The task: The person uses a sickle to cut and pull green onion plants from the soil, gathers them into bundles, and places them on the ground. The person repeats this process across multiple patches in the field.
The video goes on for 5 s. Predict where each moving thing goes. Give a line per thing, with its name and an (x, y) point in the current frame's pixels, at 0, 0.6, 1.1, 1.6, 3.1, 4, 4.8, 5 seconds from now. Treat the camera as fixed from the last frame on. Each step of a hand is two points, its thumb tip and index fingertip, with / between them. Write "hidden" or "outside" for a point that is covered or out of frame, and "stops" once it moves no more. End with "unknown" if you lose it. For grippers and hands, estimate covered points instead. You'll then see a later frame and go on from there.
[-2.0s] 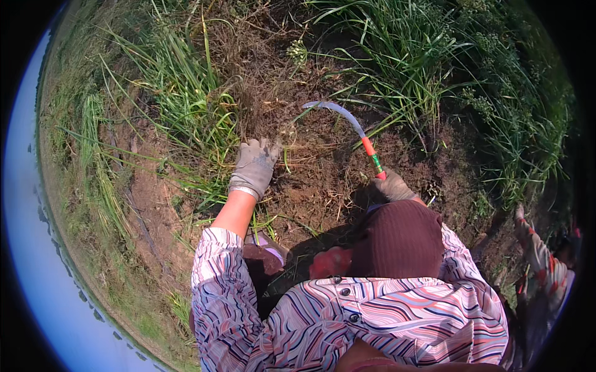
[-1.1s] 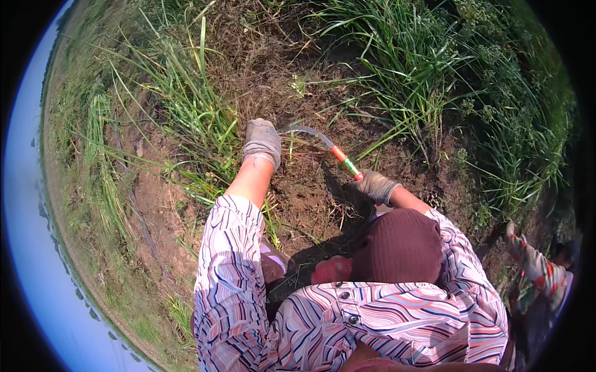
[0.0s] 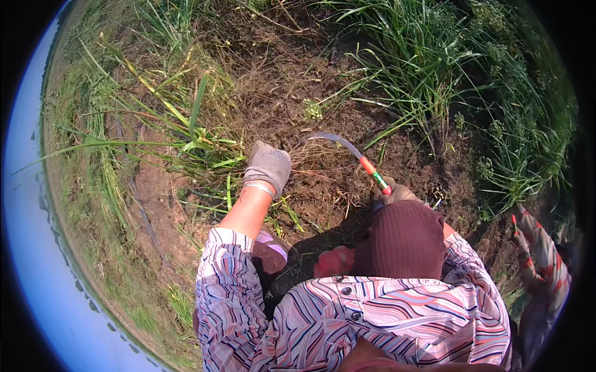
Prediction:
sickle with orange and green handle: (362, 160) (333, 165) (335, 165) (347, 170) (403, 187) (416, 129) (339, 127) (373, 121)
bunch of dry weeds and green leaves: (219, 139) (228, 167) (230, 173) (227, 177) (218, 174) (112, 244) hidden hidden
left hand: (277, 165)/(275, 165) (282, 186)/(281, 184) (288, 189)/(287, 188) (291, 195)/(288, 193) (272, 196)/(269, 193) (103, 237)/(113, 241) (313, 221)/(318, 210) (311, 166)/(314, 155)
right hand: (377, 194)/(378, 191) (367, 195)/(370, 190) (373, 187)/(373, 183) (386, 195)/(386, 187) (416, 218)/(418, 214) (415, 188)/(417, 183) (355, 172)/(359, 168) (371, 168)/(378, 167)

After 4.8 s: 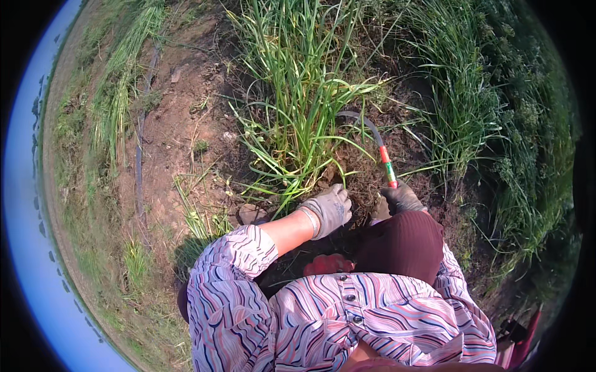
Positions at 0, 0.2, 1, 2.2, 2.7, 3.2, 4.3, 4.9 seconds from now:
sickle with orange and green handle: (382, 147) (410, 153) (358, 166) (329, 171) (346, 184) (385, 196) (329, 132) (332, 124)
bundle of green onion plants: (298, 130) (298, 130) (240, 171) (235, 169) (237, 194) (219, 193) (276, 67) (240, 107)
left hand: (336, 220)/(342, 212) (343, 171)/(347, 162) (290, 213)/(286, 174) (275, 180)/(275, 179) (279, 194)/(278, 191) (254, 209)/(252, 208) (306, 99)/(311, 96) (276, 130)/(279, 128)
right hand: (382, 190)/(385, 188) (395, 192)/(400, 193) (377, 201)/(377, 191) (358, 198)/(360, 192) (365, 208)/(370, 208) (403, 222)/(403, 216) (349, 170)/(351, 172) (350, 160)/(353, 162)

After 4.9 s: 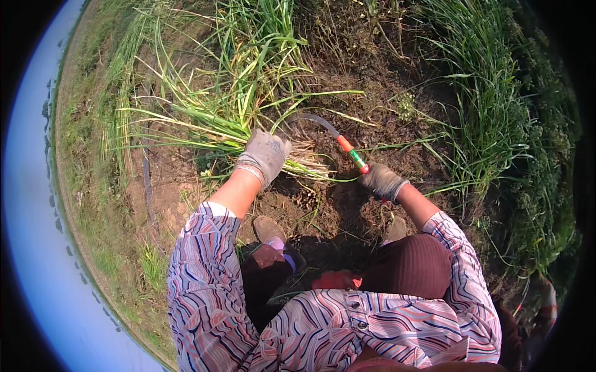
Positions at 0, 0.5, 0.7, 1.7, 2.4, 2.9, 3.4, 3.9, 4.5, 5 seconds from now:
sickle with orange and green handle: (339, 139) (353, 142) (343, 148) (340, 161) (347, 176) (385, 179) (432, 108) (302, 118) (301, 142) (309, 133)
bundle of green onion plants: (233, 135) (228, 137) (235, 121) (226, 147) (223, 167) (177, 172) (121, 292) (195, 296) (225, 272) (223, 282)
left hand: (276, 154)/(279, 150) (270, 150)/(276, 143) (275, 140)/(284, 129) (257, 163)/(274, 138) (278, 169)/(277, 165) (236, 188)/(236, 183) (153, 284)/(152, 282) (230, 294)/(229, 292) (261, 276)/(255, 271) (250, 296)/(250, 297)
right hand: (359, 178)/(363, 179) (365, 185)/(367, 189) (362, 189)/(365, 192) (363, 200)/(366, 200) (365, 213)/(368, 213) (401, 220)/(405, 212) (447, 172)/(449, 167) (358, 181)/(362, 167) (354, 178)/(360, 168) (363, 177)/(370, 164)

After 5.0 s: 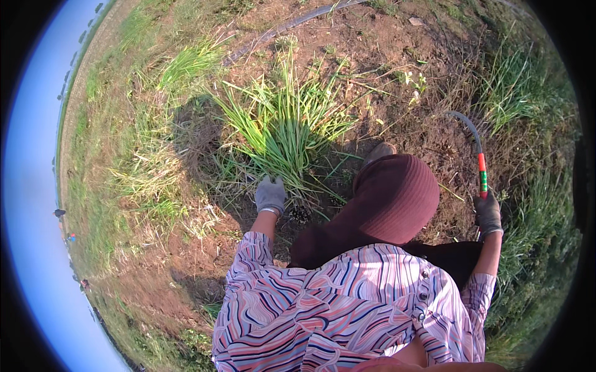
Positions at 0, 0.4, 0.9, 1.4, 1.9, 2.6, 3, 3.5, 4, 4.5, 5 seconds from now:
sickle with orange and green handle: (481, 154) (481, 158) (481, 158) (473, 154) (475, 156) (466, 151) (471, 151) (467, 147) (469, 148) (460, 144) (470, 151)
bundle of green onion plants: (275, 139) (279, 132) (270, 135) (254, 140) (259, 141) (247, 140) (236, 134) (243, 142) (256, 140) (250, 133) (269, 127)
left hand: (283, 178)/(273, 179) (299, 158)/(270, 165) (280, 164)/(270, 170) (244, 164)/(232, 177) (265, 172)/(252, 180) (259, 161)/(251, 170) (222, 147)/(221, 148) (225, 155)/(226, 161) (239, 158)/(241, 163) (257, 152)/(257, 149) (270, 145)/(261, 144)
right hand: (477, 198)/(481, 197) (477, 200)/(481, 200) (479, 201)/(483, 199) (474, 196)/(478, 194) (474, 199)/(479, 198) (469, 194)/(473, 192) (474, 195)/(478, 194) (471, 191)/(474, 189) (472, 192)/(476, 190) (464, 188)/(468, 184) (473, 196)/(477, 192)

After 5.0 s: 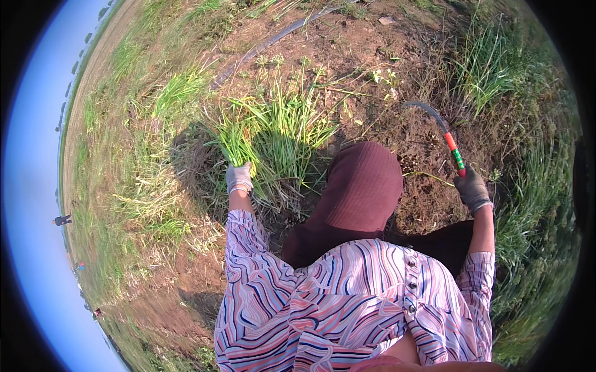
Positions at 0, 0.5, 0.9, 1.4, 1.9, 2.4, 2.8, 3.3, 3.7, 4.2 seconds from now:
sickle with orange and green handle: (447, 134) (441, 131) (442, 156) (486, 148) (487, 166) (466, 150) (440, 148) (416, 175) (423, 154) (444, 208)
bundle of green onion plants: (250, 144) (274, 114) stops
few thin flowering stalks: (386, 82) (386, 82) (386, 82) (386, 82) (386, 82) (349, 99) (343, 113) (353, 112) (349, 117) (323, 111)
left hand: (251, 161)/(243, 161) (345, 112)/(337, 90) (421, 150)/(417, 147) (399, 170)/(397, 160) (398, 145)/(418, 139) (385, 143)/(366, 126) (361, 136)/(360, 134) (378, 141)/(373, 141) (367, 158)/(364, 150) (363, 137)/(360, 133)
right hand: (458, 178)/(462, 173) (454, 172)/(457, 169) (458, 192)/(456, 191) (485, 195)/(493, 191) (485, 205)/(493, 206) (472, 191)/(478, 186) (444, 186)/(449, 188) (419, 210)/(421, 214) (421, 195)/(428, 197) (450, 249)/(456, 247)

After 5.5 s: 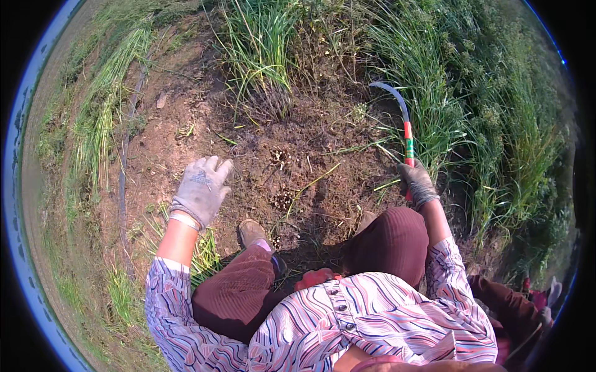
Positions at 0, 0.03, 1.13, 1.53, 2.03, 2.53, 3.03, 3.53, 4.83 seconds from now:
sickle with orange and green handle: (407, 123) (405, 124) (383, 75) (461, 76) (370, 55) (365, 80) (361, 109) (366, 145) (376, 118)
tall branching weed: (312, 28) (312, 28) (312, 28) (312, 28) (312, 28) outside (224, 34) (214, 101) (246, 169)
left hand: (224, 193)/(225, 167) (234, 182)/(238, 155) (364, 126)/(377, 114) (354, 156)/(369, 142) (358, 153)/(370, 135) (348, 71)/(359, 59) (292, 49)/(298, 41) (287, 117)/(282, 119) (301, 145)/(297, 145)
right hand: (398, 165)/(402, 165) (396, 163)/(400, 164) (364, 99)/(369, 105) (441, 110)/(448, 114) (370, 86)/(374, 92) (376, 126)/(380, 124) (374, 156)/(377, 150) (381, 189)/(386, 182) (366, 145)/(367, 150)

